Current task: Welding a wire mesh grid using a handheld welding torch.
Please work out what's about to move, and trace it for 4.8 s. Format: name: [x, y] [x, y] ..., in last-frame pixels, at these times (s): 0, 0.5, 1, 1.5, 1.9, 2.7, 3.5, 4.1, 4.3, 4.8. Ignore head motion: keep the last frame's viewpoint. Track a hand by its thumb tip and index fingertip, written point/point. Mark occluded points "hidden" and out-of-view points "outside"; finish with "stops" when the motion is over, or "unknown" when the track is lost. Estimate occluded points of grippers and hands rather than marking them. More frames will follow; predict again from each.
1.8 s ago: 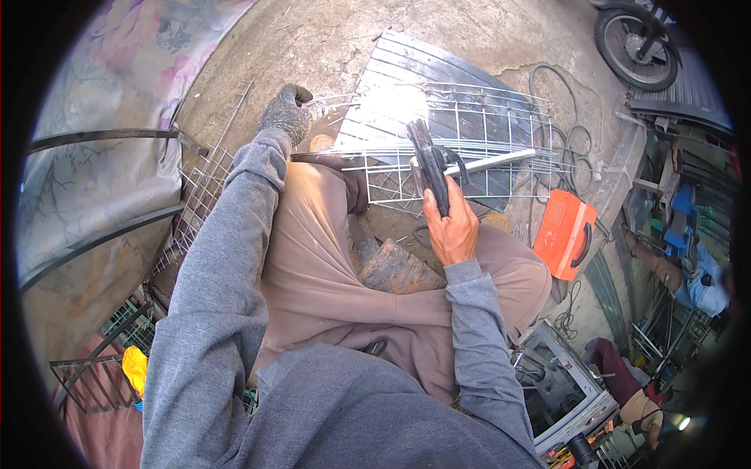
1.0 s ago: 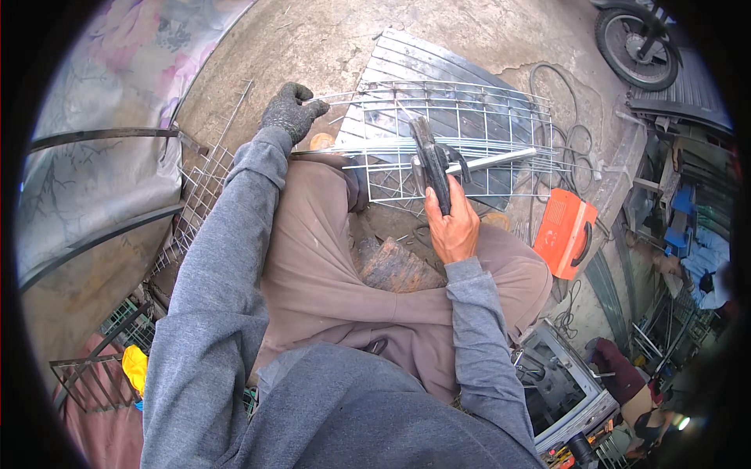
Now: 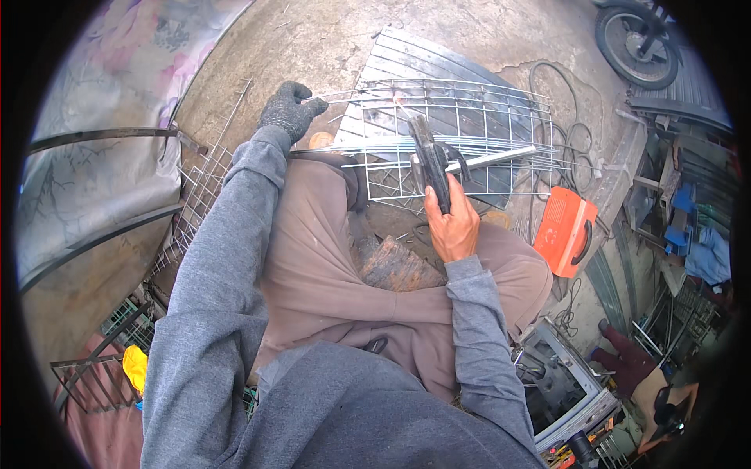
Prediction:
black welding electrode holder: [432, 163] [432, 161] [443, 161] [437, 167] [413, 167] [414, 166] [414, 168] [410, 167] [408, 168] [398, 161]
left hand: [323, 107]/[306, 98] [321, 105]/[302, 98] [323, 106]/[304, 98] [324, 105]/[305, 98] [320, 105]/[308, 92] [321, 122]/[321, 106] [326, 109]/[323, 93] [323, 113]/[319, 99] [322, 116]/[319, 103] [306, 156]/[294, 138]
right hand: [430, 194]/[448, 175] [430, 192]/[448, 174] [436, 191]/[455, 174] [431, 197]/[449, 178] [411, 199]/[430, 175] [412, 198]/[428, 175] [413, 200]/[430, 177] [411, 201]/[429, 177] [410, 200]/[427, 177] [402, 194]/[417, 169]

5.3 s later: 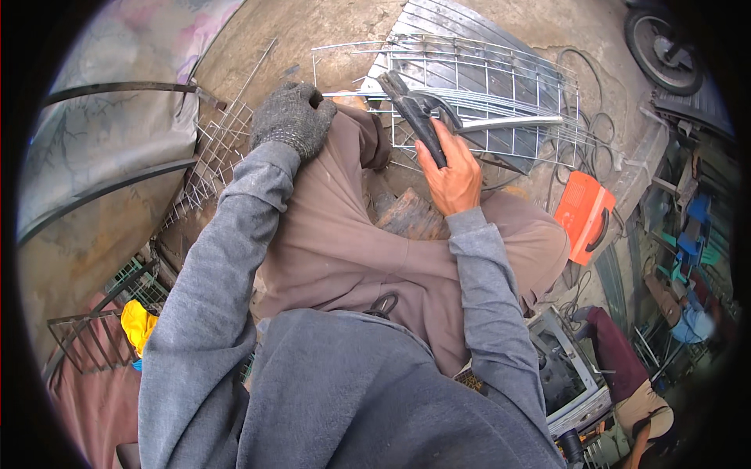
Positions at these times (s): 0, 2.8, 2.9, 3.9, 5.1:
black welding electrode holder: [414, 117] [426, 110] [426, 109] [429, 109] hidden
left hand: [327, 105]/[312, 99] [303, 72]/[288, 74] stops

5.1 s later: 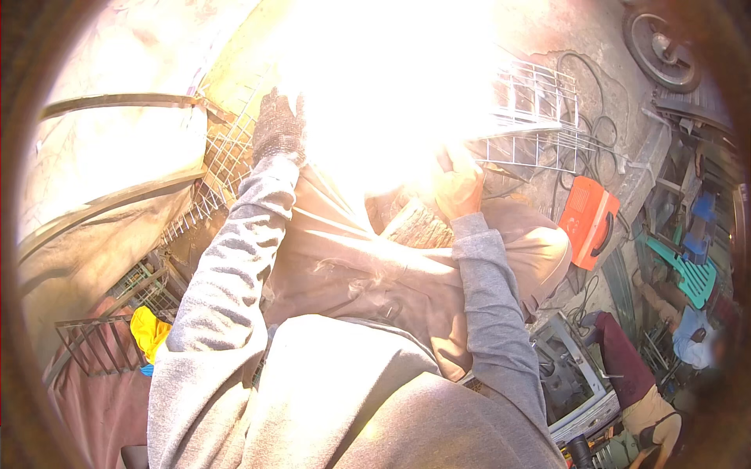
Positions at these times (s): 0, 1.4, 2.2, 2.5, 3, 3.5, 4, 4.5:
black welding electrode holder: hidden [427, 119] [611, 191] [614, 189] [609, 184] [610, 182] stops
welded wire mesh grid: [490, 108] [490, 108] [490, 108] [490, 108] [482, 99] [482, 105] [507, 113] [507, 113]
metal-handled hammer: [502, 129] [502, 129] [502, 129] [502, 129] [502, 129] [502, 129] [481, 122] [521, 135]
left hand: [307, 92]/[295, 92] [307, 92]/[295, 89] [401, 164]/[403, 147] [409, 169]/[398, 156] [391, 132]/[390, 125] [374, 121]/[365, 113] [405, 132]/[384, 112] [425, 112]/[411, 96]
right hand: [425, 152]/[440, 129] [430, 149]/[447, 128] [589, 183]/[582, 180] [594, 185]/[583, 184] [587, 182]/[580, 177] stops

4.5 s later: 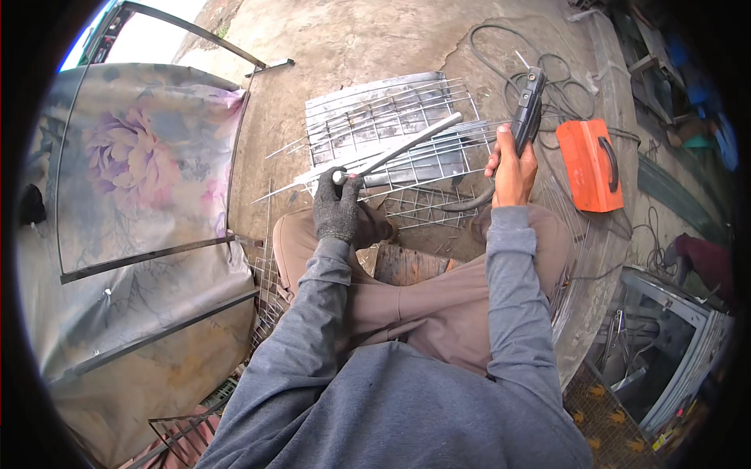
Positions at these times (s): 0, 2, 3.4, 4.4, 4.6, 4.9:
metal-handled hammer: [400, 150] [422, 156] [424, 176] stops
bundle of thin metal rods: [378, 156] [378, 156] [378, 156] [387, 157] [391, 157] [394, 158]
left hand: [354, 178]/[342, 172] [396, 182]/[393, 169] [402, 182]/[406, 171] [394, 150]/[394, 146] [400, 147]/[396, 144] [398, 153]/[393, 147]

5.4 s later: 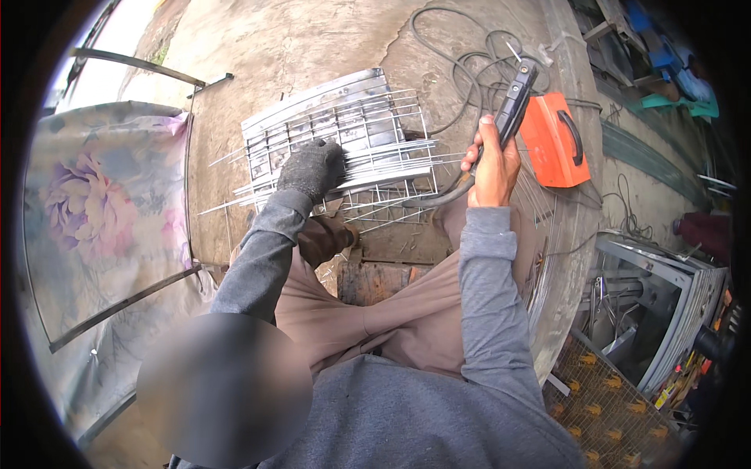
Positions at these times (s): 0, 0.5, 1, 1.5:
left hand: [341, 162]/[339, 157] [336, 168]/[335, 160] [338, 162]/[343, 152] [350, 145]/[354, 132]

